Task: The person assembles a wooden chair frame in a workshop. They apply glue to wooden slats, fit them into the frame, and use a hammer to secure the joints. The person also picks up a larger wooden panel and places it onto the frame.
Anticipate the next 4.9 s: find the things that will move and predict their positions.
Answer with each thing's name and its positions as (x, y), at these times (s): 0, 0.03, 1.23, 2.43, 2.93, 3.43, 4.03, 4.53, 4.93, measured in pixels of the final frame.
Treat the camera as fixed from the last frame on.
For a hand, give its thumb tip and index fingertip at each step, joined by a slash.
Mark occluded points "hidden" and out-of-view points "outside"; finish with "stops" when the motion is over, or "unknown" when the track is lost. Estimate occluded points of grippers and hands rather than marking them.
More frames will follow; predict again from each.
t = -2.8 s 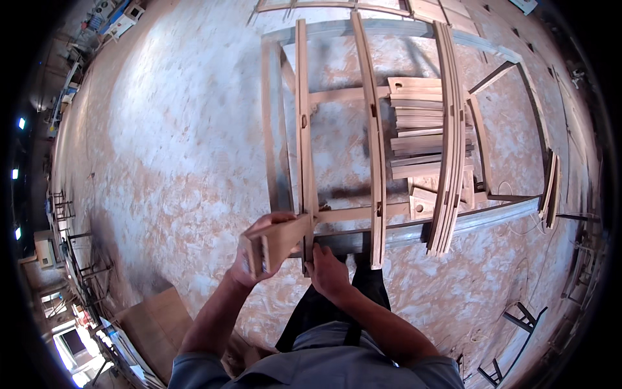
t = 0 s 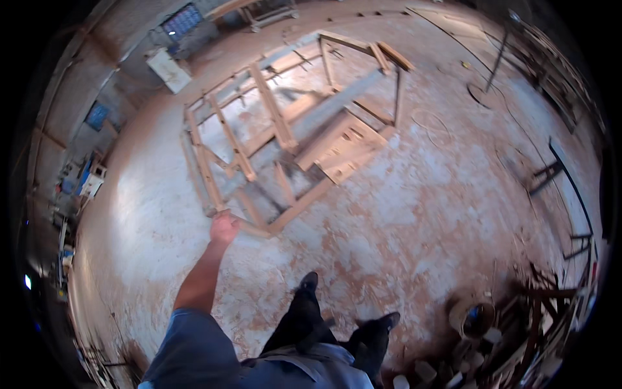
claw hammer: hidden hidden hidden (200, 271) (193, 191) (226, 170) stops
short grooved wooden rail: (284, 183) (284, 183) (284, 183) (284, 183) (284, 183) (284, 183) (284, 183) (277, 173) (236, 185)
left hand: (243, 220)/(236, 208) (246, 221)/(240, 209) (304, 303)/(299, 292) (181, 241)/(185, 237) (157, 241)/(159, 240) (176, 250)/(177, 250) (185, 254)/(187, 254) (195, 216)/(197, 215) (221, 175)/(227, 181)
right hand: (500, 378)/(497, 375) (499, 380)/(496, 377) (530, 368)/(523, 370) (205, 287)/(212, 293) (220, 207)/(223, 211) (271, 176)/(273, 177) (280, 172)/(285, 167) (271, 155)/(272, 158) (217, 185)/(221, 189)

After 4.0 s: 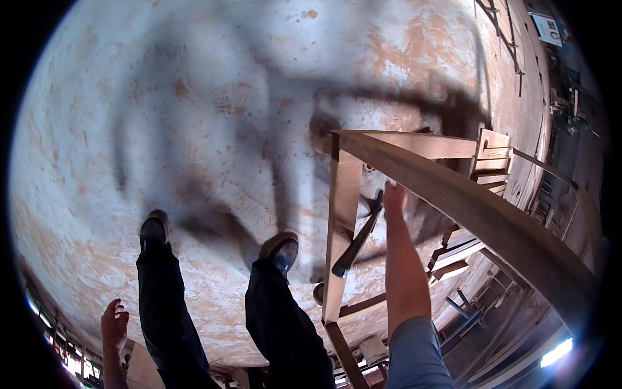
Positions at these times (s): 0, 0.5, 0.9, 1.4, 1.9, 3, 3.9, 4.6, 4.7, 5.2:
claw hammer: (360, 236) (360, 236) (360, 236) (365, 228) (352, 377) outside hidden outside outside outside
short grooved wooden rail: (369, 168) (386, 187) (358, 269) (226, 237) (113, 376) outside outside outside stops
left hand: (125, 316)/(119, 300) (141, 261)/(138, 238) (373, 289)/(354, 271) (173, 292)/(163, 258) unknown
right hand: (386, 180)/(397, 176) (418, 164)/(408, 158) (339, 318)/(326, 300) (364, 224)/(355, 230) outside outside unknown

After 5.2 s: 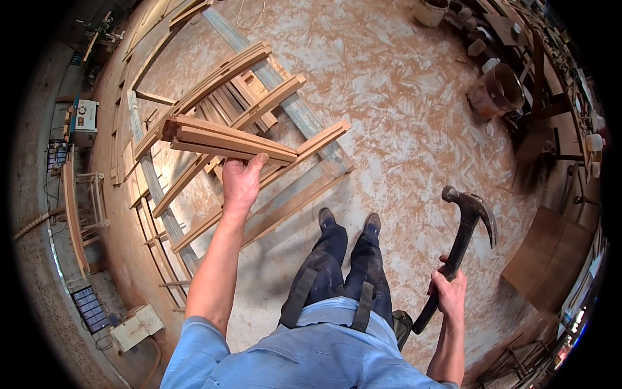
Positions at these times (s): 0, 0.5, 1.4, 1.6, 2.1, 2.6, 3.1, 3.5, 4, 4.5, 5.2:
claw hammer: (456, 255) (451, 251) (430, 191) (427, 164) (310, 133) (324, 141) (326, 122) (315, 144) (298, 141) (306, 118) (308, 132)
short grooved wooden rail: (231, 141) (232, 152) (271, 146) (278, 143) (291, 142) (301, 143) (298, 145) (294, 143) (274, 138) (276, 138) (280, 139)
left hand: (265, 154)/(259, 145) (272, 161)/(266, 155) (291, 163)/(285, 157) (295, 162)/(289, 154) (298, 161)/(285, 145) (301, 159)/(286, 144) (297, 157)/(284, 144) (294, 159)/(279, 145) (293, 153)/(287, 146) (295, 152)/(289, 145) (297, 153)/(294, 138)
right hand: (434, 273)/(440, 260) (431, 271)/(436, 258) (419, 245)/(427, 229) (411, 256)/(424, 228) (329, 215)/(337, 145) (337, 215)/(349, 154) (332, 214)/(346, 153) (323, 214)/(345, 170) (312, 214)/(336, 171) (306, 207)/(341, 165) (321, 203)/(354, 172)

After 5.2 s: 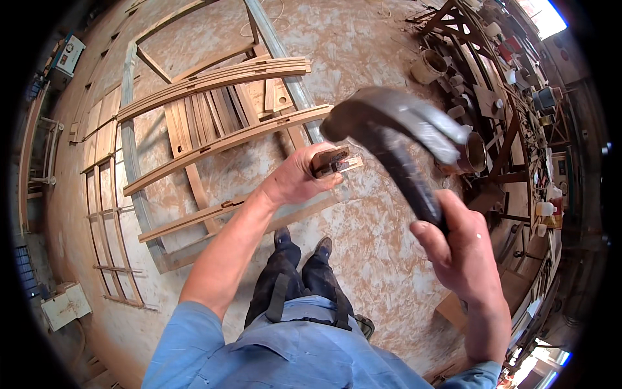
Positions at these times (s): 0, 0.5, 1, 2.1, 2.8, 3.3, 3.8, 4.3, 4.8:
claw hammer: (408, 180) (431, 181) (403, 187) (402, 181) (390, 291) (370, 305) (384, 304) (383, 299) (379, 304)
short grooved wooden rail: (328, 162) (331, 163) (333, 167) (335, 166) (321, 169) (395, 231) (346, 239) (348, 241) (363, 229)
long mortised wooden stile: (245, 198) (245, 198) (245, 198) (245, 198) (253, 198) (270, 196) (260, 204) (258, 203) (262, 199)
left hand: (340, 178)/(343, 166) (342, 180)/(342, 169) (337, 184)/(337, 176) (335, 184)/(334, 178) (312, 188)/(309, 167) (335, 242)/(346, 230) (339, 258)/(346, 252) (345, 258)/(352, 251) (340, 240)/(349, 228)
right hand: (414, 226)/(428, 212) (413, 230)/(429, 220) (408, 230)/(426, 218) (407, 226)/(428, 223) (383, 289)/(383, 294) (366, 303)/(366, 310) (380, 300)/(381, 307) (379, 295)/(380, 303) (376, 299)/(376, 307)

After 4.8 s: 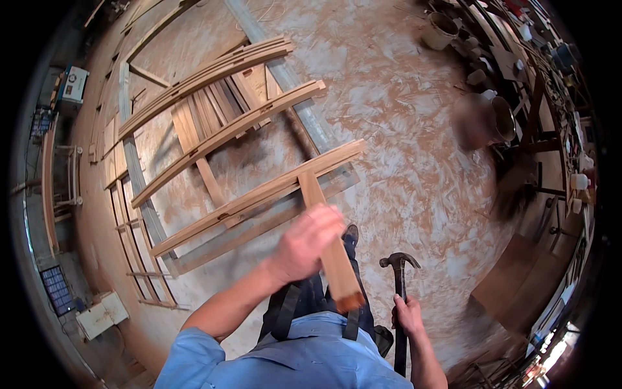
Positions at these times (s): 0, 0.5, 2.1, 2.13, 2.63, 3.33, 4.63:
claw hammer: (400, 301) (391, 308) (398, 305) (400, 306) (423, 299) (417, 309) (314, 360)
short grooved wooden rail: (329, 238) (297, 137) (280, 162) (278, 164) (278, 164) (278, 164) hidden
long mortised wooden stile: (258, 195) (265, 182) (254, 193) (253, 197) (253, 197) (253, 197) hidden
left hand: (336, 239)/(342, 226) (287, 156)/(282, 134) (261, 200)/(252, 182) (259, 206)/(250, 188) (247, 264)/(237, 253) (228, 245)/(222, 236) (441, 247)/(444, 236)
right hand: (396, 296)/(397, 304) (388, 295)/(389, 304) (395, 293)/(395, 301) (396, 294)/(396, 302) (419, 303)/(422, 312) (412, 312)/(413, 320) (318, 352)/(310, 355)

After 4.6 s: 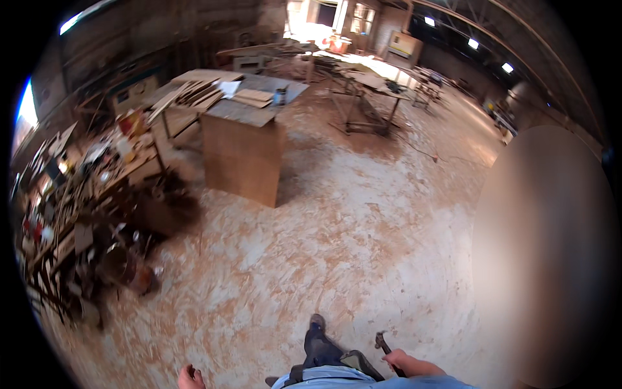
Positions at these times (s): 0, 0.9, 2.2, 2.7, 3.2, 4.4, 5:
claw hammer: (390, 355) (410, 262) hidden (414, 131) (407, 97) (362, 116) (350, 166)
large wooden panel with a knot: (365, 79) (365, 79) (365, 79) (368, 79) (372, 74) (394, 127) (409, 169)
left hand: (197, 372)/(191, 367) (300, 216)/(294, 216) (363, 87)/(364, 90) (362, 89)/(361, 91) (360, 83)/(357, 85) (421, 164)/(416, 169) (447, 210)/(446, 224)
right hand: (379, 358)/(386, 362) (409, 269)/(411, 274) (415, 148)/(415, 151) (413, 131)/(413, 132) (403, 98)/(404, 99) (353, 109)/(354, 112) (331, 157)/(335, 163)

